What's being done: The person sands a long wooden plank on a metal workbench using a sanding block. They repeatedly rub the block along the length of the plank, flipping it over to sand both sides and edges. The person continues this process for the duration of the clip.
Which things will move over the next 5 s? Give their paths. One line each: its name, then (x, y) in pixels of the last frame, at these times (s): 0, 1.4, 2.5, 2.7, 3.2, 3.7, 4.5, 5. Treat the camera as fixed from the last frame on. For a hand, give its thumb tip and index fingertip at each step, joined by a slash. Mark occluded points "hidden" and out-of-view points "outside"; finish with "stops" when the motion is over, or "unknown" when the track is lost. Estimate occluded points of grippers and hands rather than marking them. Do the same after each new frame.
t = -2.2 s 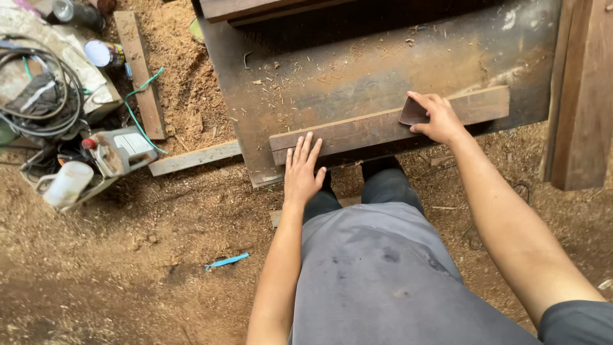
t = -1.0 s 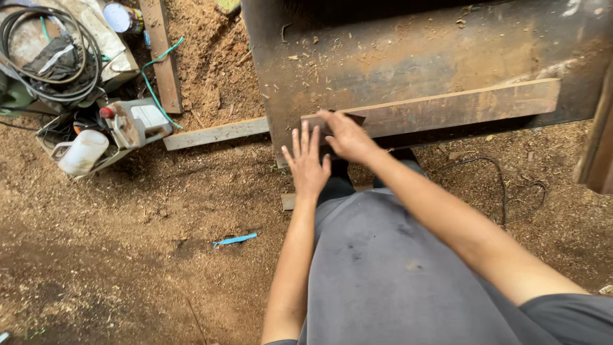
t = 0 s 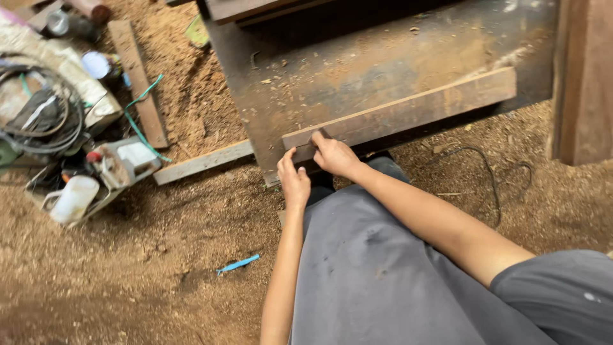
long narrow brown wooden plank: (399, 115) (413, 121) (426, 118) (416, 121) (410, 120) (405, 136) (417, 135) (421, 133)
small dark sandpaper pad: (321, 137) (367, 125) (422, 110) (443, 105) (445, 101) (435, 117) (451, 112) (462, 113)
left hand: (302, 169)/(292, 150) (330, 180)/(325, 143) (404, 155)/(403, 117) (408, 146)/(406, 106) (398, 140)/(404, 103) (398, 160)/(402, 121) (401, 159)/(408, 121) (412, 156)/(418, 114)
right hand: (318, 151)/(317, 139) (357, 131)/(360, 127) (420, 121)/(418, 115) (436, 113)/(434, 108) (438, 114)/(440, 112) (432, 128)/(434, 123) (443, 121)/(446, 117) (456, 120)/(454, 115)

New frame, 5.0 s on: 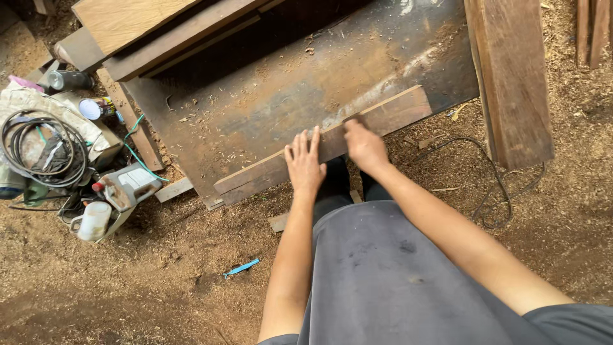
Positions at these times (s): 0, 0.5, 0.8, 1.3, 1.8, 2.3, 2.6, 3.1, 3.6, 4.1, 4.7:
long narrow brown wooden plank: (326, 145) (323, 146) (327, 145) (324, 144) (322, 146) (317, 145) (310, 149) (301, 152) (308, 154) (305, 147) (313, 146)
small dark sandpaper pad: (354, 123) (364, 118) (424, 88) (401, 99) (376, 102) (334, 129) (339, 130) (361, 126) (314, 146) (352, 121) (340, 113)
left hand: (322, 168)/(315, 128) (350, 165)/(357, 130) (350, 166)/(355, 130) (367, 163)/(356, 127) (347, 163)/(340, 144) (301, 186)/(296, 170) (291, 191)/(289, 175) (286, 198)/(280, 178) (290, 191)/(283, 168) (300, 194)/(279, 166) (309, 186)/(290, 165)
right hand: (349, 131)/(348, 126) (363, 123)/(363, 119) (411, 99)/(411, 95) (390, 111)/(392, 106) (369, 116)/(373, 109) (326, 139)/(328, 128) (325, 135)/(331, 126) (350, 132)/(358, 125) (306, 156)/(312, 150) (336, 128)/(345, 120) (329, 125)/(337, 113)

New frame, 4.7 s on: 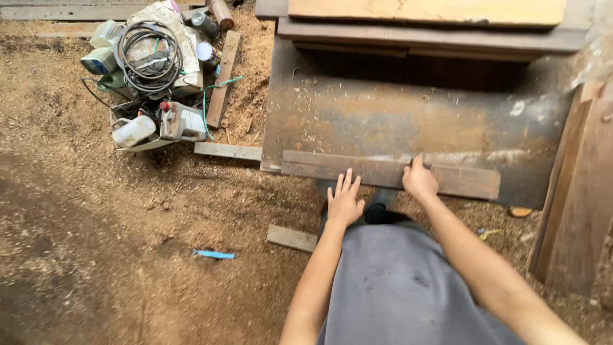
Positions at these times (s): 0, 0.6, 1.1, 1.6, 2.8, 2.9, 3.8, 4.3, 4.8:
long narrow brown wooden plank: (389, 173) (394, 164) (387, 164) (390, 163) (401, 176) (405, 174) (403, 180) (405, 174) (413, 172)
small dark sandpaper pad: (421, 165) (356, 161) (325, 157) (315, 152) (427, 172) (442, 172) (483, 177) (481, 173) (491, 173)
left hand: (362, 203)/(358, 177) (329, 190)/(324, 161) (308, 181)/(302, 150) (299, 173)/(301, 147) (379, 208)/(385, 176) (399, 208)/(403, 176) (420, 194)/(441, 170) (420, 187)/(441, 163) (419, 191)/(441, 163)
right hand: (407, 168)/(417, 164) (348, 168)/(356, 164) (314, 163)/(322, 158) (307, 158)/(314, 155) (417, 176)/(424, 171) (430, 175)/(436, 170) (467, 185)/(473, 179) (471, 180)/(474, 176) (492, 180)/(490, 174)

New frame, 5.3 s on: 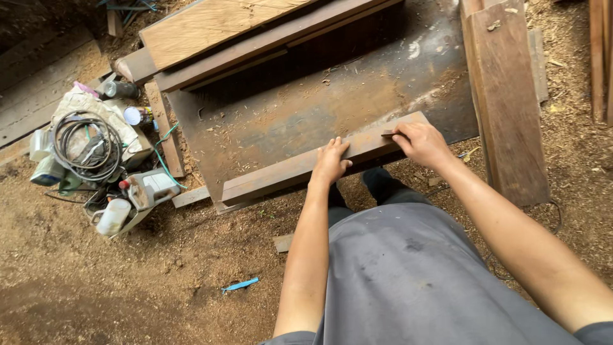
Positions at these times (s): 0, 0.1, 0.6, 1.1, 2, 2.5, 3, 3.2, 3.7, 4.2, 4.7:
long narrow brown wooden plank: (326, 159) (322, 161) (311, 158) (310, 159) (325, 174) (321, 172) (321, 172) (324, 170) (318, 171) (308, 172) (301, 174)
small dark sandpaper pad: (389, 134) (384, 133) (377, 123) (375, 127) (392, 146) (389, 144) (386, 145) (368, 151) (370, 150) (340, 158) (293, 172)
left hand: (349, 164)/(347, 142) (346, 162)/(342, 145) (334, 148)/(332, 137) (347, 158)/(331, 140) (345, 175)/(346, 155) (362, 179)/(359, 146) (369, 187)/(361, 154) (370, 186)/(356, 153) (339, 189)/(321, 164) (313, 198)/(294, 175) (263, 209)/(251, 188)
right hand: (396, 137)/(398, 133) (390, 135)/(392, 131) (380, 138)/(386, 125) (385, 141)/(371, 110) (403, 158)/(387, 131) (398, 155)/(382, 128) (392, 154)/(373, 128) (377, 157)/(359, 134) (378, 162)/(362, 137) (345, 170)/(329, 146) (303, 184)/(286, 162)

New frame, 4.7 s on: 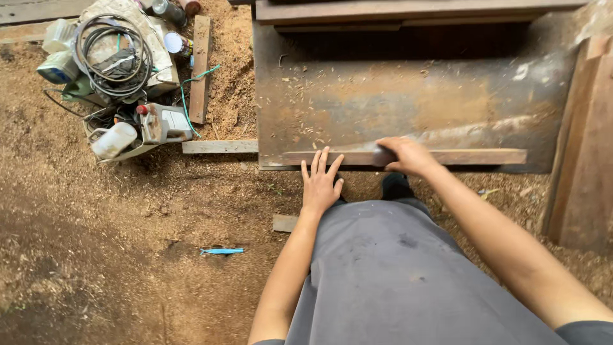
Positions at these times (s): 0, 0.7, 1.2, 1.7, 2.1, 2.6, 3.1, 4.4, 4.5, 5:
long narrow brown wooden plank: (404, 157) (407, 155) (413, 158) (405, 157) (405, 157) (401, 157) (402, 156) (424, 149) (421, 151) (416, 154)
small dark sandpaper pad: (383, 155) (354, 158) (316, 157) (310, 159) (310, 161) (335, 162) (337, 161) (455, 151) (466, 152) (491, 154)
left hand: (341, 181)/(340, 155) (314, 179)/(313, 162) (305, 171)/(302, 159) (297, 171)/(291, 158) (299, 170)/(291, 156) (326, 185)/(318, 149) (324, 185)/(323, 151) (440, 175)/(454, 140) (448, 178)/(464, 143) (436, 183)/(447, 147)
right hand: (389, 170)/(380, 142) (361, 174)/(352, 144) (324, 173)/(313, 145) (317, 174)/(307, 145) (318, 175)/(308, 149) (342, 174)/(335, 149) (345, 172)/(337, 146) (455, 163)/(450, 136) (465, 164)/(460, 136) (496, 166)/(492, 139)

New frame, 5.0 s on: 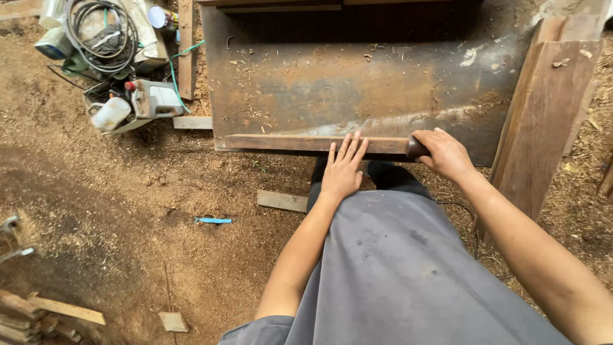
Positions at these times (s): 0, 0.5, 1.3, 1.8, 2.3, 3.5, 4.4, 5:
long narrow brown wooden plank: (338, 144) (340, 143) (338, 142) (333, 138) (325, 138) (312, 142) (308, 141) (326, 146)
small dark sandpaper pad: (415, 147) (402, 142) (430, 141) (416, 138) (388, 138) (334, 142) (263, 144) (261, 146)
left hand: (359, 173)/(366, 138) (359, 177)/(368, 139) (395, 171)/(402, 133) (380, 172)/(382, 135) (373, 170)/(373, 133) (302, 166)/(297, 135) (248, 163)/(243, 134) (250, 167)/(242, 138)
right hand: (419, 159)/(416, 131) (403, 157)/(398, 125) (431, 157)/(428, 124) (420, 151)/(413, 126) (391, 151)/(384, 123) (338, 154)/(330, 124) (270, 157)/(261, 129) (266, 158)/(258, 133)

